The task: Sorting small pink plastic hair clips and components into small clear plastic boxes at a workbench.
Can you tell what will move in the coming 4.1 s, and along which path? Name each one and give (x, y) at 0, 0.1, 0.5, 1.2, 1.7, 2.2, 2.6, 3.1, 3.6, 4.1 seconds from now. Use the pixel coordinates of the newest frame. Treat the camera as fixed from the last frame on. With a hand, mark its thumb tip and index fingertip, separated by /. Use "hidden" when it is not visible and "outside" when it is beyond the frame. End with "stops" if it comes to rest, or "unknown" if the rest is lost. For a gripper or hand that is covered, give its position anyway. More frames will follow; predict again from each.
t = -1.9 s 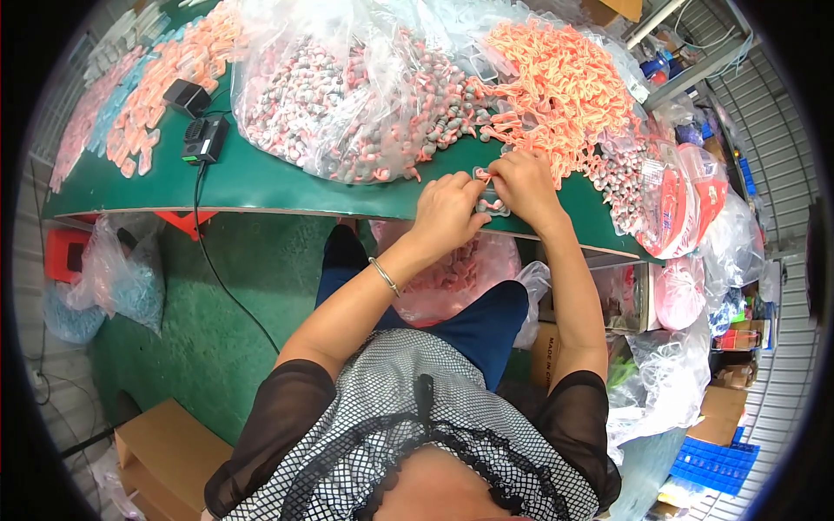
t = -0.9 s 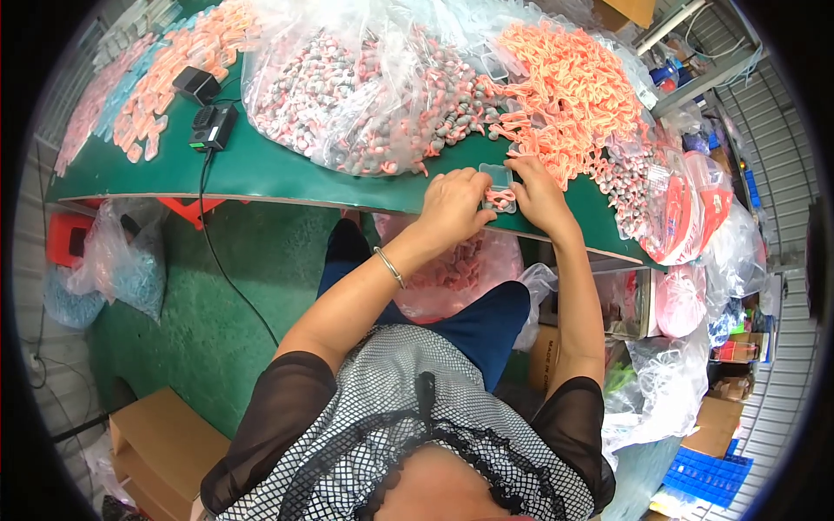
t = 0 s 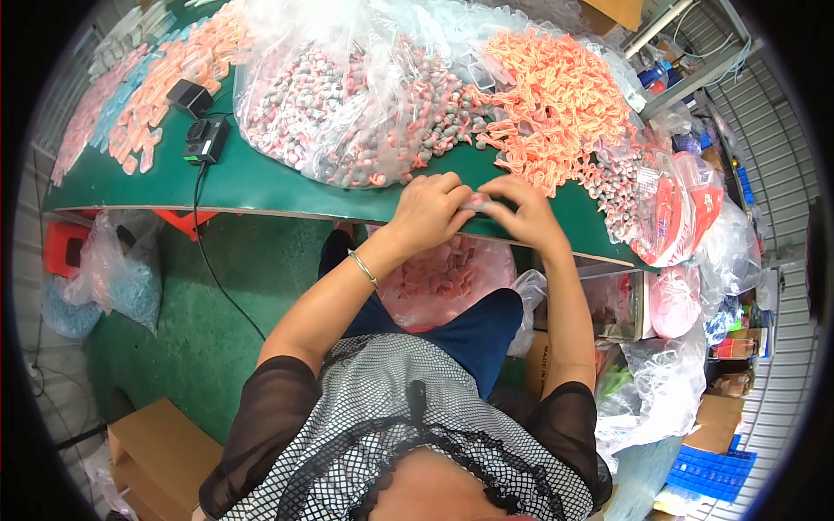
small clear plastic box: (477, 202) (480, 206) (476, 209) (460, 203) stops
small clear plastic box: hidden hidden hidden (501, 198) (533, 215) stops
left hand: (469, 214)/(468, 197) (470, 216)/(470, 197) (469, 220)/(473, 197) (474, 157)/(478, 149) (479, 155)/(476, 154) (479, 163)/(478, 158) (518, 214)/(518, 207) (523, 226)/(521, 221) (523, 230)/(521, 217) (500, 217)/(505, 208)
right hand: (491, 196)/(491, 184) (502, 154)/(503, 146) (506, 124)/(515, 126) (504, 225)/(505, 217) (533, 240)/(535, 232) (588, 187)/(595, 185) (590, 195)/(595, 193) (549, 231)/(552, 223) (544, 237)/(538, 229) (544, 215)/(540, 205)

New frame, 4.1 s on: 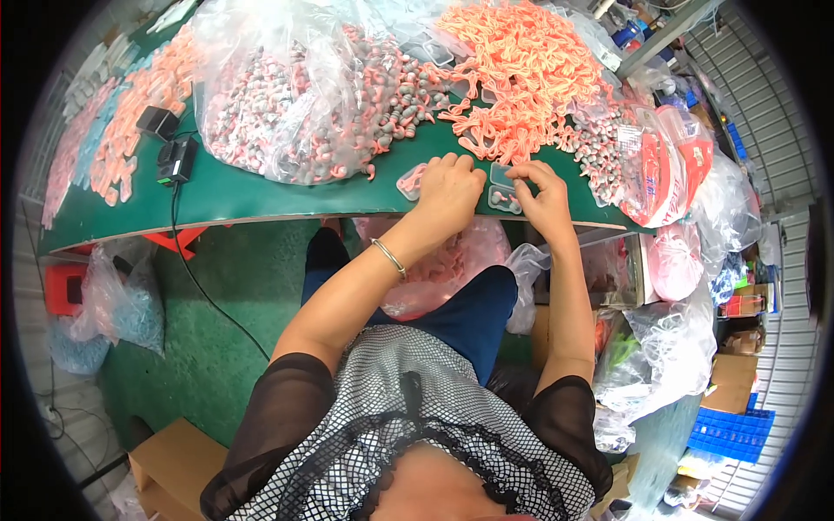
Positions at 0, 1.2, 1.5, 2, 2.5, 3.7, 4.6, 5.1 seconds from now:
small clear plastic box: (504, 190) (508, 192) (506, 194) (512, 200) (499, 193) (475, 191) stops
left hand: (472, 193)/(476, 182) (496, 214)/(504, 180) (497, 209)/(502, 171) (500, 205)/(501, 186) (491, 196)/(491, 184) (432, 137)/(435, 134) (427, 118)/(432, 112) (448, 150)/(454, 146)
right hand: (518, 184)/(512, 174) (519, 181)/(522, 171) (523, 202)/(526, 190) (513, 210)/(519, 192) (498, 202)/(502, 185) (493, 92)/(493, 90) (516, 210)/(517, 204) (587, 175)/(587, 171)

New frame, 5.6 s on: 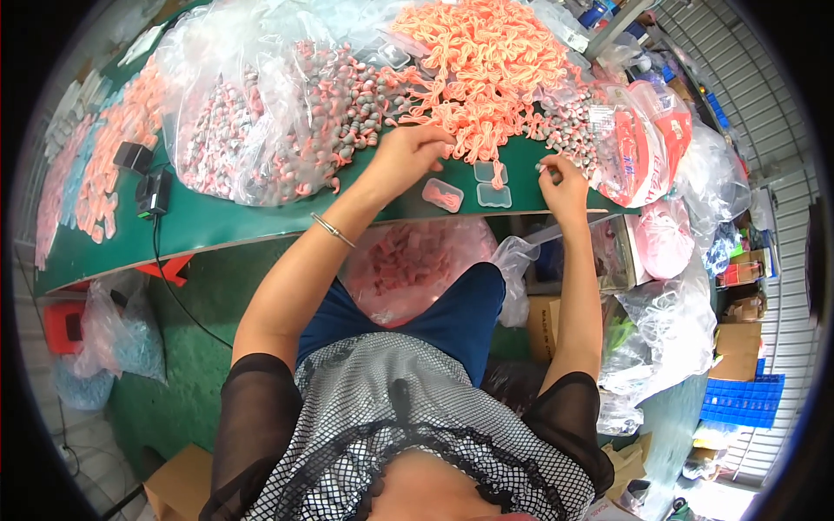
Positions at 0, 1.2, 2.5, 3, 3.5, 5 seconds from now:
coiled pink cord: (498, 175) hidden (497, 192) hidden hidden hidden
left hand: (442, 148)/(447, 147) (483, 207)/(482, 185) (485, 205)/(486, 166) (484, 205)/(487, 184) (486, 195)/(486, 177) (490, 172)/(493, 166)
right hand: (546, 170)/(544, 163) (498, 170)/(495, 153) (508, 176)/(512, 163) (509, 210)/(510, 192) (503, 195)/(509, 174) (500, 196)/(510, 167)

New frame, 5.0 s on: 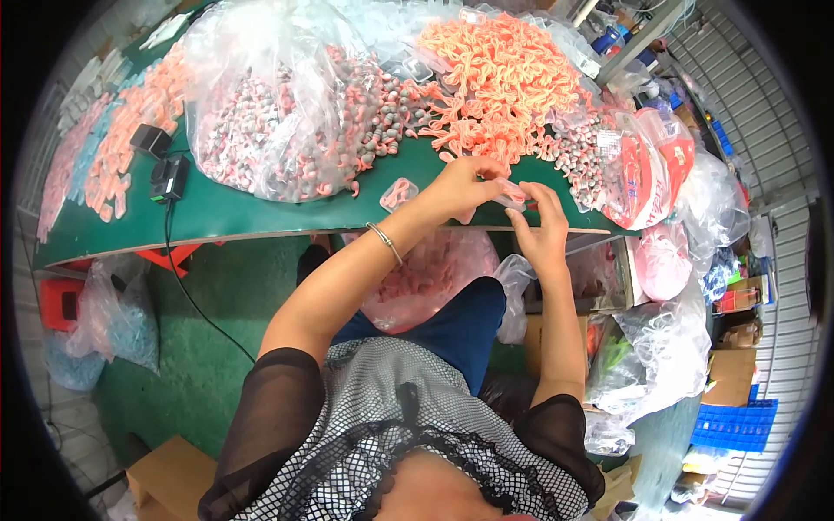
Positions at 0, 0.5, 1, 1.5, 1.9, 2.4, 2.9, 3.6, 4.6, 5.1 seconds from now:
small clear plastic box: (509, 194) (496, 191) (455, 200) (430, 219) hidden hidden hidden hidden hidden hidden
small clear plastic box: hidden hidden hidden hidden hidden hidden hidden hidden (412, 169) (419, 189)
bunch of empty clear plastic boxes: hidden hidden hidden hidden hidden hidden (440, 14) (430, 60) (434, 104) (440, 116)
left hand: (503, 188)/(505, 182) (489, 199)/(498, 178) (441, 200)/(441, 186) (426, 243)/(434, 220) (432, 280)/(433, 273) (460, 276)/(461, 266) (485, 235)/(491, 223) (483, 218)/(488, 210) (425, 212)/(432, 201) (413, 216)/(410, 193)
right hand: (510, 211)/(522, 185) (501, 208)/(512, 182) (452, 208)/(456, 187) (441, 249)/(441, 227) (433, 269)/(434, 259) (471, 257)/(467, 249) (421, 10)/(433, 1) (406, 53)/(410, 52) (436, 116)/(433, 99) (455, 171)/(454, 143)

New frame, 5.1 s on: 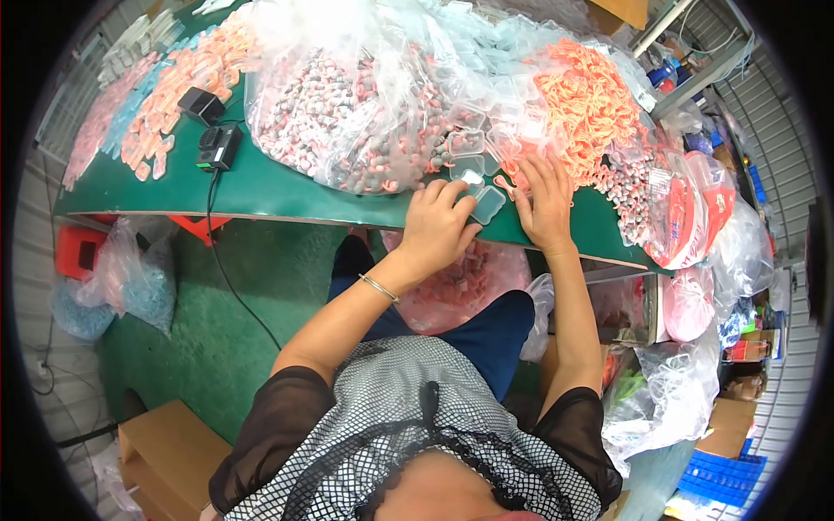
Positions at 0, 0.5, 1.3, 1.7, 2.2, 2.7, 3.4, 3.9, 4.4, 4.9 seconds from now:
small clear plastic box: (483, 201) (489, 200) (500, 215) stops
coiled pink cord: hidden hidden hidden hidden hidden hidden hidden (508, 184) (502, 221) (499, 222)
left hand: (472, 226)/(474, 203) (476, 220)/(474, 193) (476, 211)/(480, 194) (473, 206)/(473, 194) (457, 210)/(461, 202) (462, 211)/(467, 204) (487, 231)/(487, 223) (487, 244)/(491, 214) (481, 243)/(489, 213) (481, 241)/(491, 210)
right hand: (518, 188)/(522, 160) (504, 216)/(512, 185) (519, 217)/(522, 205) (517, 222)/(519, 212) (593, 220)/(596, 214) (610, 196)/(618, 195) (508, 231)/(504, 223) (516, 196)/(520, 189) (518, 218)/(521, 215) (515, 206)/(515, 194)

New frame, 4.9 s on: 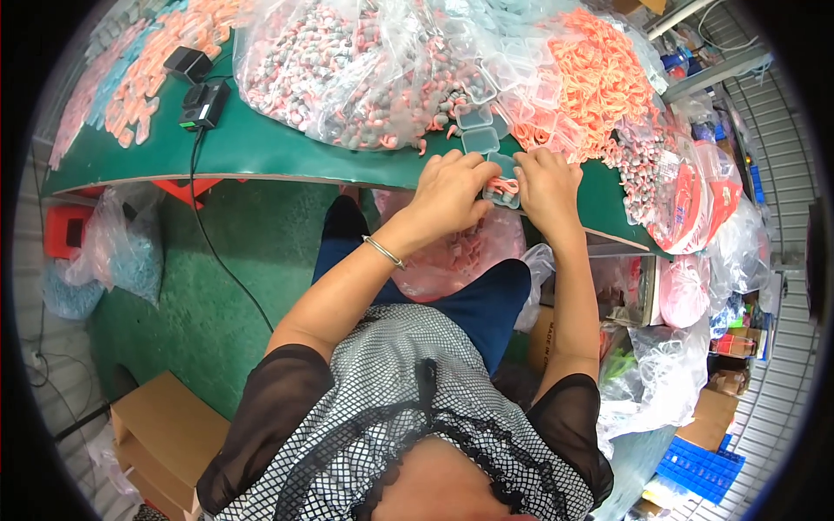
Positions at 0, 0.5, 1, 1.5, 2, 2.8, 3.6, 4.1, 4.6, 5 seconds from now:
small clear plastic box: (502, 184) (505, 193) (505, 197) (507, 201) (516, 199) hidden hidden hidden hidden hidden
left hand: (482, 205)/(495, 173) (487, 202)/(499, 168) (495, 199)/(490, 184) (497, 210)/(495, 188) (503, 214)/(503, 179) (438, 249)/(435, 240) (416, 232)/(419, 224) (446, 183)/(460, 171) (434, 195)/(456, 177) (427, 181)/(455, 171)
right hand: (520, 171)/(521, 159) (510, 205)/(517, 185) (503, 203)/(508, 183) (503, 212)/(508, 187) (513, 208)/(522, 187) (540, 217)/(541, 211) (545, 178)/(565, 168) (463, 242)/(464, 234) (454, 257)/(451, 249) (448, 256)/(446, 251)

